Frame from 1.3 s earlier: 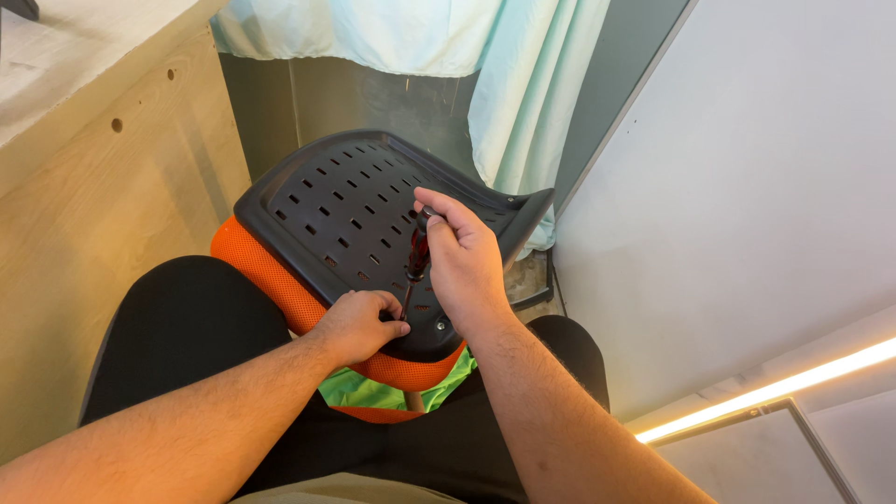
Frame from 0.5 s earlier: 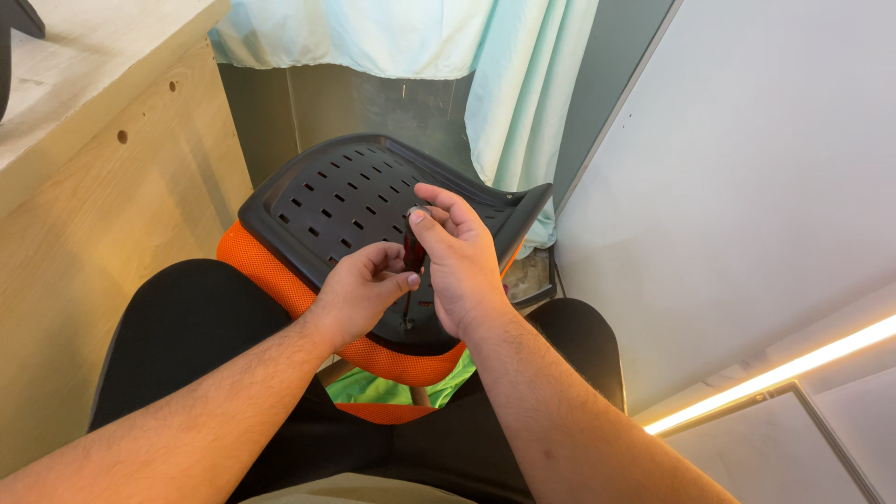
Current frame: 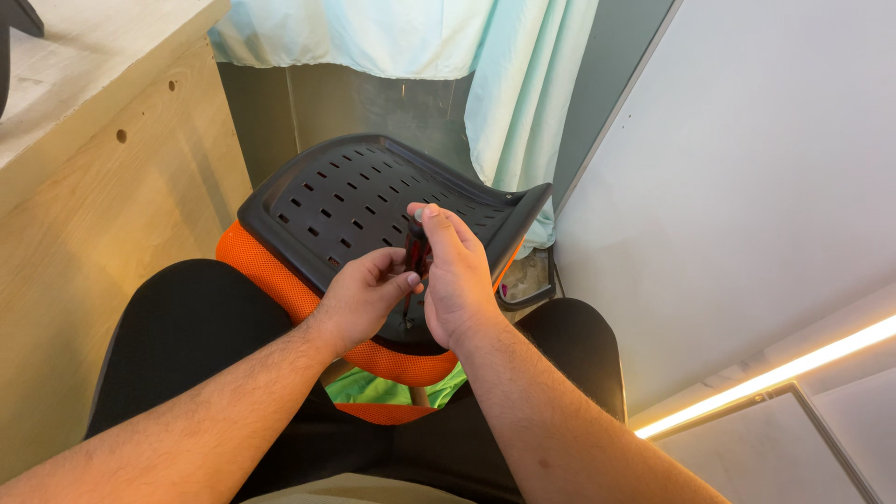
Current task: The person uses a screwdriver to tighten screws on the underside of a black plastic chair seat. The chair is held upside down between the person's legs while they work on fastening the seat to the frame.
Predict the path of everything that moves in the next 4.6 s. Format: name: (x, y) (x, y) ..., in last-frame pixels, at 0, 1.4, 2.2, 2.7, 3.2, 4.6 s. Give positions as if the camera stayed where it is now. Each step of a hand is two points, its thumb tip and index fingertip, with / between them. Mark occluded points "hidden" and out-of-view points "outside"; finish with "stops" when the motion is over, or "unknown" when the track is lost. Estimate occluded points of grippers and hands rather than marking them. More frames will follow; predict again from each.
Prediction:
right hand: (432, 213)/(417, 211) (449, 205)/(421, 222) (435, 208)/(427, 217) (423, 206)/(412, 207) (429, 207)/(415, 203) (409, 220)/(403, 203)

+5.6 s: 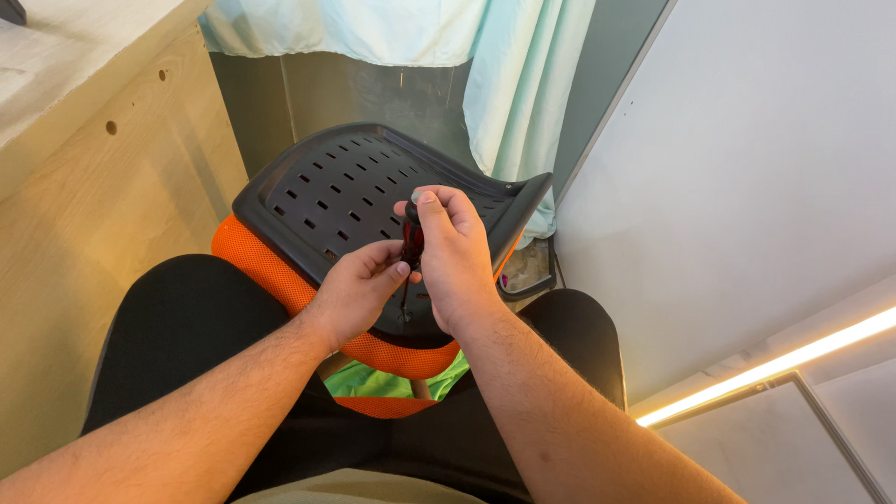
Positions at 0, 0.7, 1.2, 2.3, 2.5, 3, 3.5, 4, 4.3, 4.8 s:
left hand: (409, 264)/(421, 252) (412, 271)/(414, 261) (411, 270)/(416, 256) (407, 303)/(411, 276) (397, 252)/(416, 239) (406, 272)/(409, 260) (408, 272)/(413, 259) (405, 270)/(417, 258) (405, 309)/(403, 280) (400, 319)/(397, 310)
right hand: (428, 197)/(415, 198) (423, 194)/(413, 196) (419, 197)/(407, 197) (411, 199)/(397, 189) (421, 195)/(398, 184) (423, 192)/(414, 193) (421, 193)/(408, 202) (428, 192)/(409, 199) (420, 194)/(413, 194) (399, 205)/(400, 184)

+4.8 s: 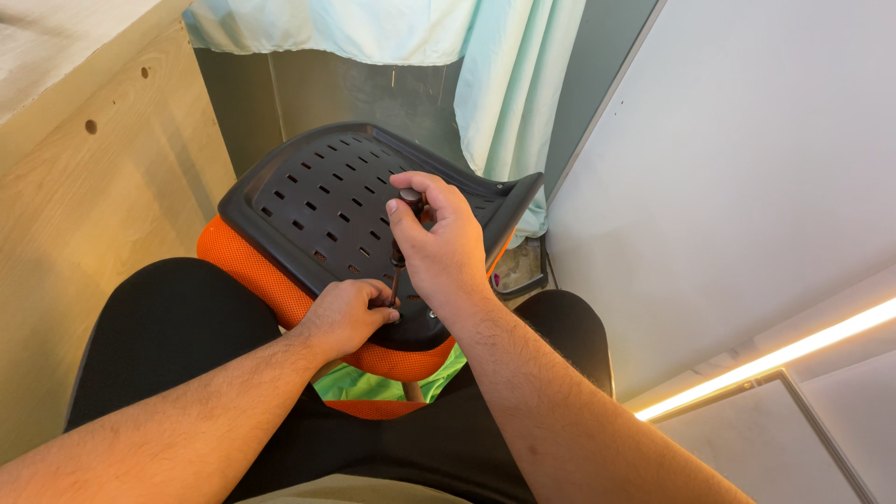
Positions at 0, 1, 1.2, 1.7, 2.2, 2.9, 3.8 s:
left hand: (396, 318)/(393, 309) (407, 257)/(411, 250) (405, 255)/(418, 250) (398, 259)/(413, 249) (400, 263)/(411, 247) (401, 311)/(391, 305) (394, 314)/(384, 310)
right hand: (395, 203)/(396, 182) (422, 184)/(411, 190) (418, 185)/(406, 198) (427, 183)/(409, 196) (425, 186)/(409, 193) (394, 206)/(406, 166) (404, 189)/(393, 172)

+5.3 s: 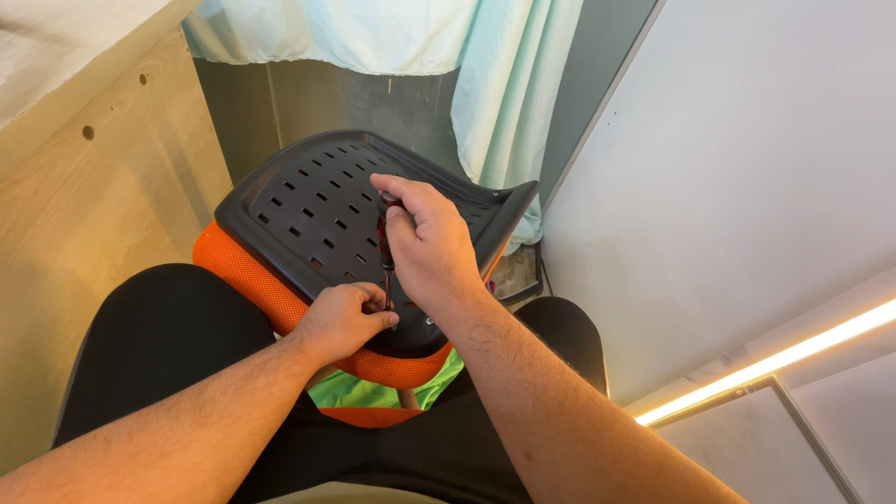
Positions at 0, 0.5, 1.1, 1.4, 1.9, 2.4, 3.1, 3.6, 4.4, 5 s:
screwdriver with red and black handle: (385, 248) (387, 250) (391, 251) (394, 253) (388, 253) (386, 244) (384, 243) (383, 255) (446, 260) (443, 255)
left hand: (396, 320)/(386, 315) (391, 321)/(389, 314) (391, 321)/(384, 316) (390, 317)/(389, 308) (390, 313)/(392, 305) (391, 314)/(386, 310) (392, 317)/(383, 312) (385, 309)/(382, 307) (417, 320)/(419, 311) (402, 307)/(404, 303)
right hand: (388, 212)/(378, 181) (390, 212)/(381, 180) (394, 212)/(387, 178) (397, 216)/(392, 182) (385, 212)/(377, 179) (391, 204)/(381, 174) (393, 205)/(376, 166) (380, 224)/(377, 191) (463, 213)/(473, 184) (456, 232)/(470, 182)

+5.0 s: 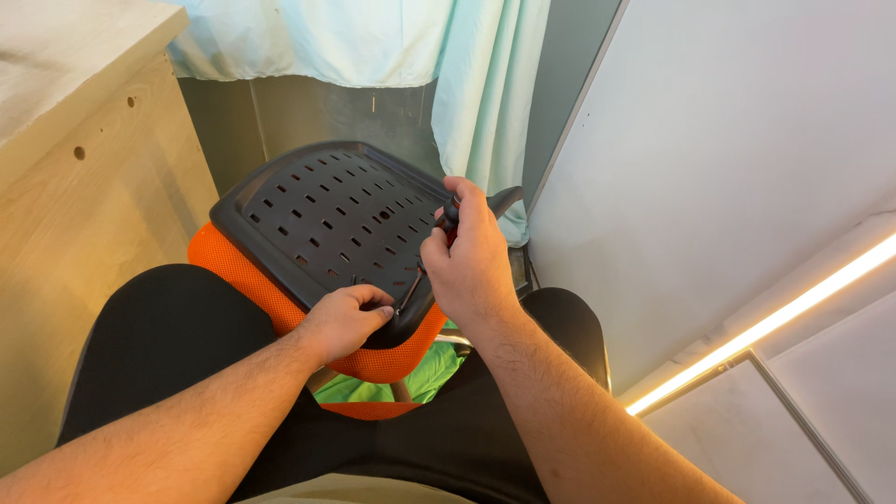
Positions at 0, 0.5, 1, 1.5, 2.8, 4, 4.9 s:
screwdriver with red and black handle: (426, 256) (433, 242) (433, 242) (432, 242) (409, 263) (410, 239) (405, 249)
left hand: (389, 311)/(392, 307) (388, 314)/(392, 309) (389, 313)/(392, 311) (388, 313)/(391, 311) (408, 349)/(393, 305) stops
right hand: (438, 234)/(449, 184) (433, 240)/(439, 188) (432, 238)/(437, 188) (427, 241)/(429, 194) (397, 227)/(422, 206) (403, 240)/(402, 190) (398, 225)/(397, 188)

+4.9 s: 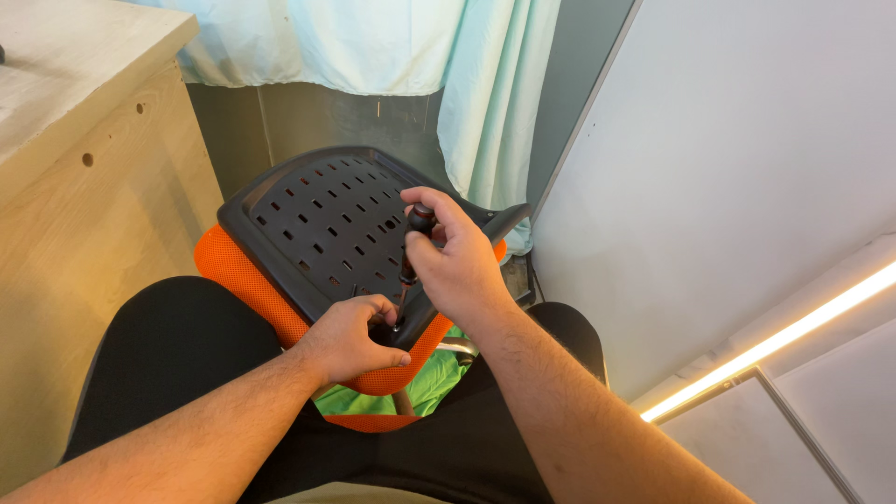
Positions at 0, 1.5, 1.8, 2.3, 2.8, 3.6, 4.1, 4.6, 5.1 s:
left hand: (408, 362)/(393, 325) (415, 279)/(415, 269) (410, 275)/(421, 263) (412, 275)/(424, 267) (411, 277)/(419, 267) (408, 276)/(417, 266) (413, 282)/(414, 268) (413, 287)/(410, 276) (408, 346)/(392, 321)
right hand: (404, 234)/(404, 197) (434, 199)/(415, 201) (439, 203)/(420, 205) (435, 200)/(419, 205) (436, 199)/(419, 201) (440, 197)/(422, 205) (439, 198)/(424, 205) (437, 198)/(419, 210) (452, 193)/(424, 202)

